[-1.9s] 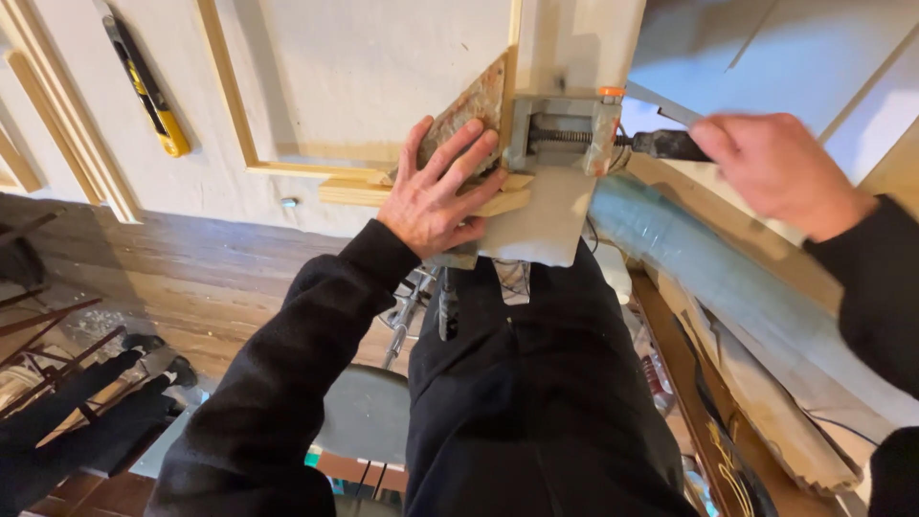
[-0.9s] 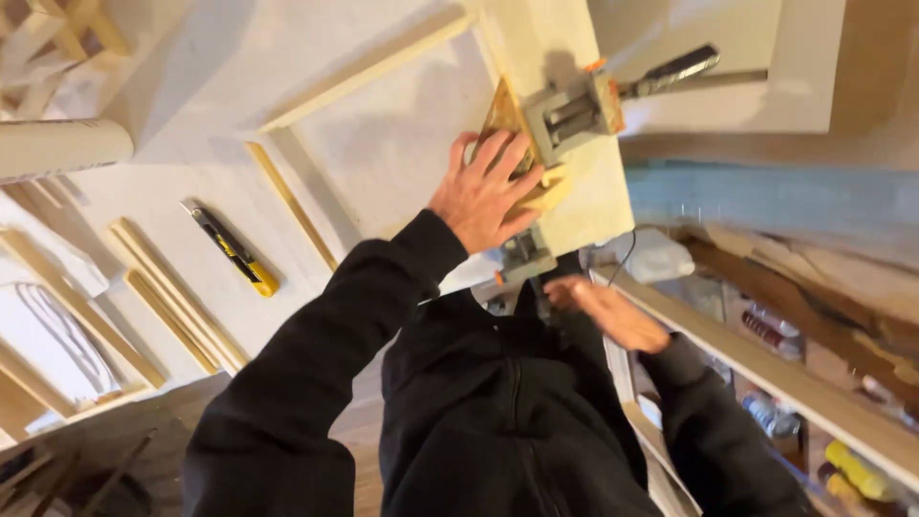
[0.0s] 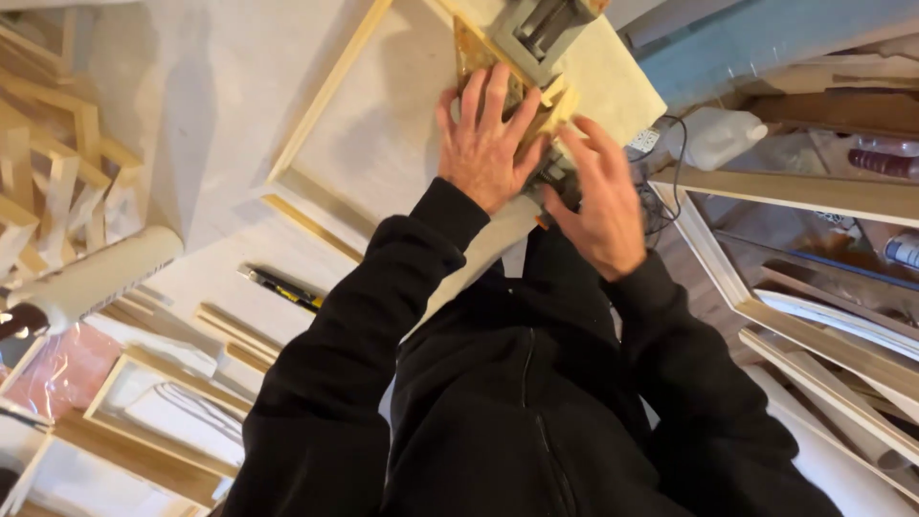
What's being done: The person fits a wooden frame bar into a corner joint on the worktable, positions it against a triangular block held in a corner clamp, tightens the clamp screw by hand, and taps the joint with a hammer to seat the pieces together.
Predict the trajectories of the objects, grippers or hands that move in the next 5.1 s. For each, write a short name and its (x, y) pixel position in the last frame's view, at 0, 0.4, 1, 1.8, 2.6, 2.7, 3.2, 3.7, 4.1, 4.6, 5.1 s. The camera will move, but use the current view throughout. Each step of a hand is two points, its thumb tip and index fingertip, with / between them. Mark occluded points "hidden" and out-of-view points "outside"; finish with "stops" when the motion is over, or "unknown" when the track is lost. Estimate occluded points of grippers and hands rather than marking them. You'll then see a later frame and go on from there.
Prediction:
loose mitred wooden bar: (554, 115) (516, 180) (510, 186) (503, 196) (504, 196) (506, 195) (510, 192) (499, 193) (501, 190) (512, 185) (516, 177)
light wooden picture frame: (395, 136) (395, 136) (409, 139) (410, 145) (413, 137) (416, 133) (419, 131) (412, 141) (413, 137) (412, 144) (416, 135)
clamp screw with black handle: (606, 253) (606, 253) (606, 253) (606, 253) hidden hidden hidden hidden (630, 252) (668, 248) (668, 248)
left hand: (541, 144)/(533, 94) (465, 187)/(457, 151) (458, 219)/(465, 200) (460, 218)/(466, 201) (463, 217)/(468, 202) (464, 217)/(468, 203) (465, 217)/(470, 203) (456, 221)/(459, 204) (454, 228)/(458, 212) (458, 225)/(462, 209) (460, 221)/(465, 205)
right hand: (549, 198)/(570, 140) (552, 184)/(560, 130) (553, 176)/(549, 135) (552, 181)/(539, 154) (565, 127)/(584, 104) (561, 121)/(579, 103) (567, 120)/(580, 110) (645, 181)/(662, 178) (631, 227)/(649, 219) (503, 231)/(510, 213) (506, 223)/(509, 210)

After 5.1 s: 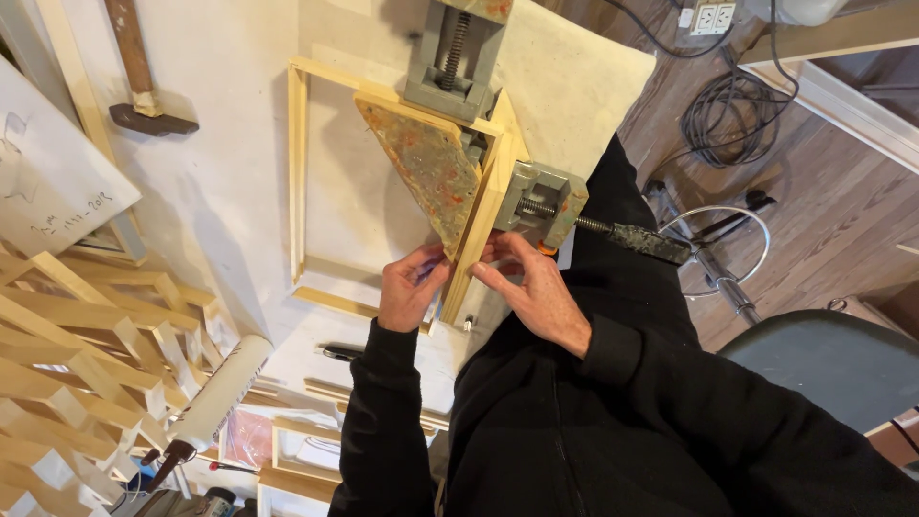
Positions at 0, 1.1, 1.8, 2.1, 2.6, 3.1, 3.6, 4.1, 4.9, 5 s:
loose mitred wooden bar: (484, 210) (492, 217) (495, 213) (492, 214) (487, 209) (484, 222) (454, 253) (456, 237) (482, 261) (482, 261)
light wooden picture frame: (381, 201) (380, 200) (385, 200) (382, 201) (377, 194) (374, 209) (358, 231) stops
clamp screw with black handle: (652, 244) (623, 248) (644, 247) (642, 247) (615, 240) (603, 250) (596, 291) stops
left hand: (448, 266)/(451, 245) (447, 263)/(451, 244) (448, 264)/(452, 244) (446, 263)/(450, 244) (441, 255)/(445, 239) (442, 254)/(445, 238) (476, 268)/(448, 251) (477, 259)/(448, 240) (517, 294)/(493, 287) (545, 303)/(522, 299)
right hand: (477, 270)/(483, 250) (618, 264)/(632, 230) (651, 233)/(634, 243) (645, 232)/(623, 248) (599, 243)/(621, 231) (601, 235)/(609, 227) (514, 216)/(490, 152) (513, 228)/(497, 152) (617, 149)/(612, 117) (634, 125)/(633, 116)

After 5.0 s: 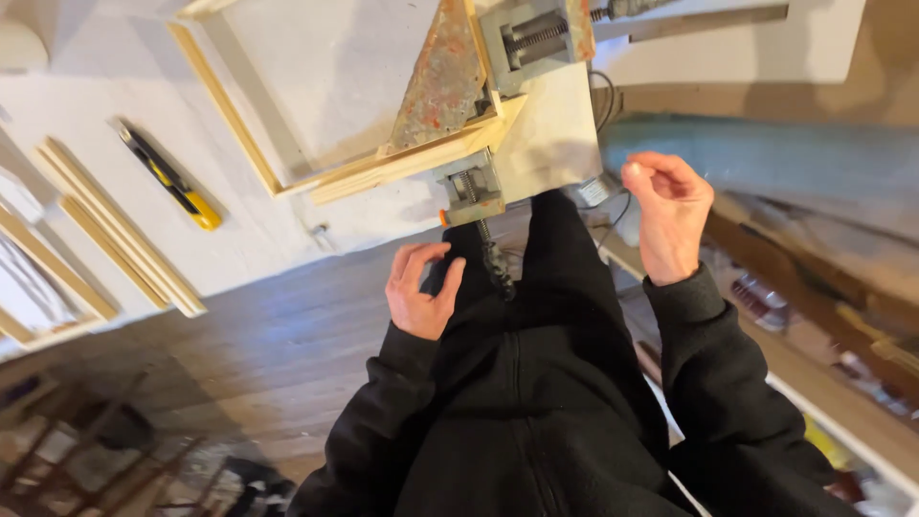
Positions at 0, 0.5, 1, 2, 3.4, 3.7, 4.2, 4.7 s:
clamp screw with black handle: (639, 4) (639, 4) (639, 4) (639, 4) outside (653, 16) (598, 38) (598, 38)
clamp screw with black handle: (498, 273) (498, 273) (498, 273) hidden (545, 263) (539, 266) (536, 271) (528, 288)
left hand: (459, 261)/(443, 244) (477, 298)/(452, 279) (411, 459)/(377, 343) outside/(387, 401) (561, 243)/(563, 258) (558, 245)/(561, 260) (558, 242)/(563, 260) (404, 279)/(383, 276)
right hand: (629, 171)/(634, 164) (662, 164)/(590, 201) (574, 473)/(479, 380) (495, 414)/(439, 343) (666, 16)/(691, 4) (644, 53)/(645, 13) (589, 152)/(556, 143) (568, 209)/(568, 197)

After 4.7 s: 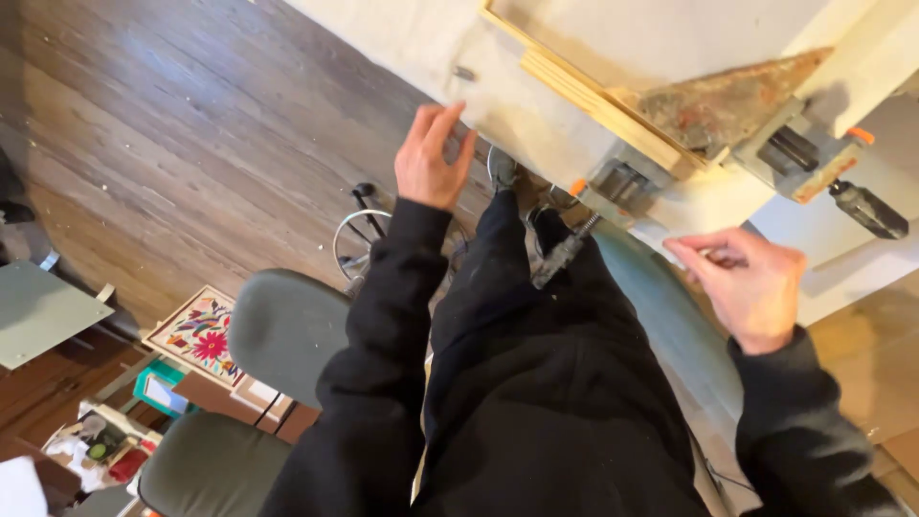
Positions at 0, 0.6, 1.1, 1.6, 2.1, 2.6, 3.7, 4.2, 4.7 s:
small metal cylinder: (464, 73) (468, 134) (450, 192) (462, 204) (444, 192) (445, 187) (439, 193) (442, 195) (431, 196)
left hand: (475, 136)/(467, 110) (457, 136)/(462, 118) (439, 196)/(457, 190) (448, 207)/(466, 204) (430, 197)/(450, 187) (436, 192)/(455, 191) (425, 196)/(447, 191) (428, 202)/(449, 195) (429, 203)/(448, 199)
right hand: (672, 248)/(682, 241) (481, 234)/(484, 225) (457, 200)/(445, 172) (468, 205)/(472, 190) (461, 201)/(460, 181) (438, 194)/(429, 177) (450, 213)/(448, 195) (472, 198)/(469, 205) (442, 212)/(428, 185)

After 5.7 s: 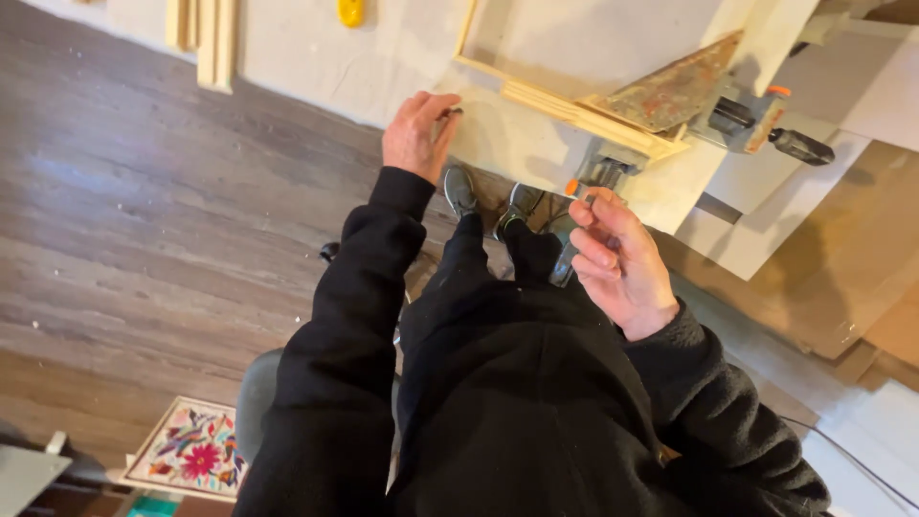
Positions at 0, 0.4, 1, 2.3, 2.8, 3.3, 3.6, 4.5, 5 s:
wooden-handled hammer: hidden hidden hidden hidden hidden hidden (872, 163) (716, 204) (729, 197)
small metal cylinder: (454, 111) (435, 113) (408, 116) stops
small nail: (586, 198) (724, 192) (686, 140) (687, 145) hidden hidden hidden (667, 154) (666, 148)
left hand: (456, 123)/(457, 110) (491, 134)/(489, 111) (671, 162)/(682, 141) (681, 161)/(683, 150) (685, 159)/(688, 148) (674, 161)/(672, 155) (666, 166)/(665, 162) (658, 168)/(656, 167) (655, 166)/(655, 164)
right hand: (605, 207)/(593, 203) (724, 201)/(726, 198) (694, 151)/(695, 142) (694, 151)/(697, 142) unknown

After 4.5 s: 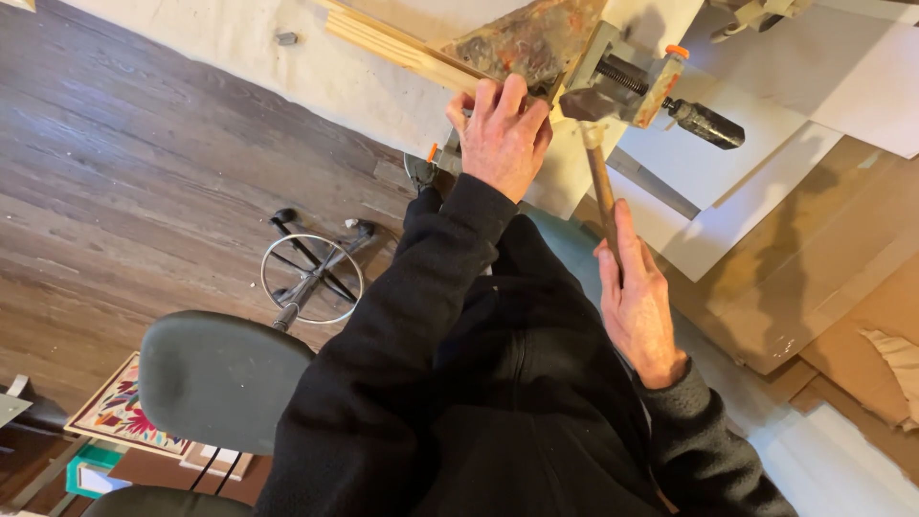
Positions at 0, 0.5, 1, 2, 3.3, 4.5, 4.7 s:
wooden-handled hammer: (599, 169) (612, 161) (684, 154) (594, 171) (662, 171) hidden hidden
left hand: (544, 121)/(537, 118) (541, 118)/(536, 114) (531, 115)/outside (528, 113)/(537, 4) (528, 112)/outside (459, 222)/(446, 202) (487, 219)/(470, 219)
right hand: (603, 251)/(622, 200) (616, 254)/(638, 202) (641, 267)/(654, 226) (600, 255)/(606, 241) (618, 254)/(625, 240) (777, 12)/(777, 13) (699, 142)/(699, 138)

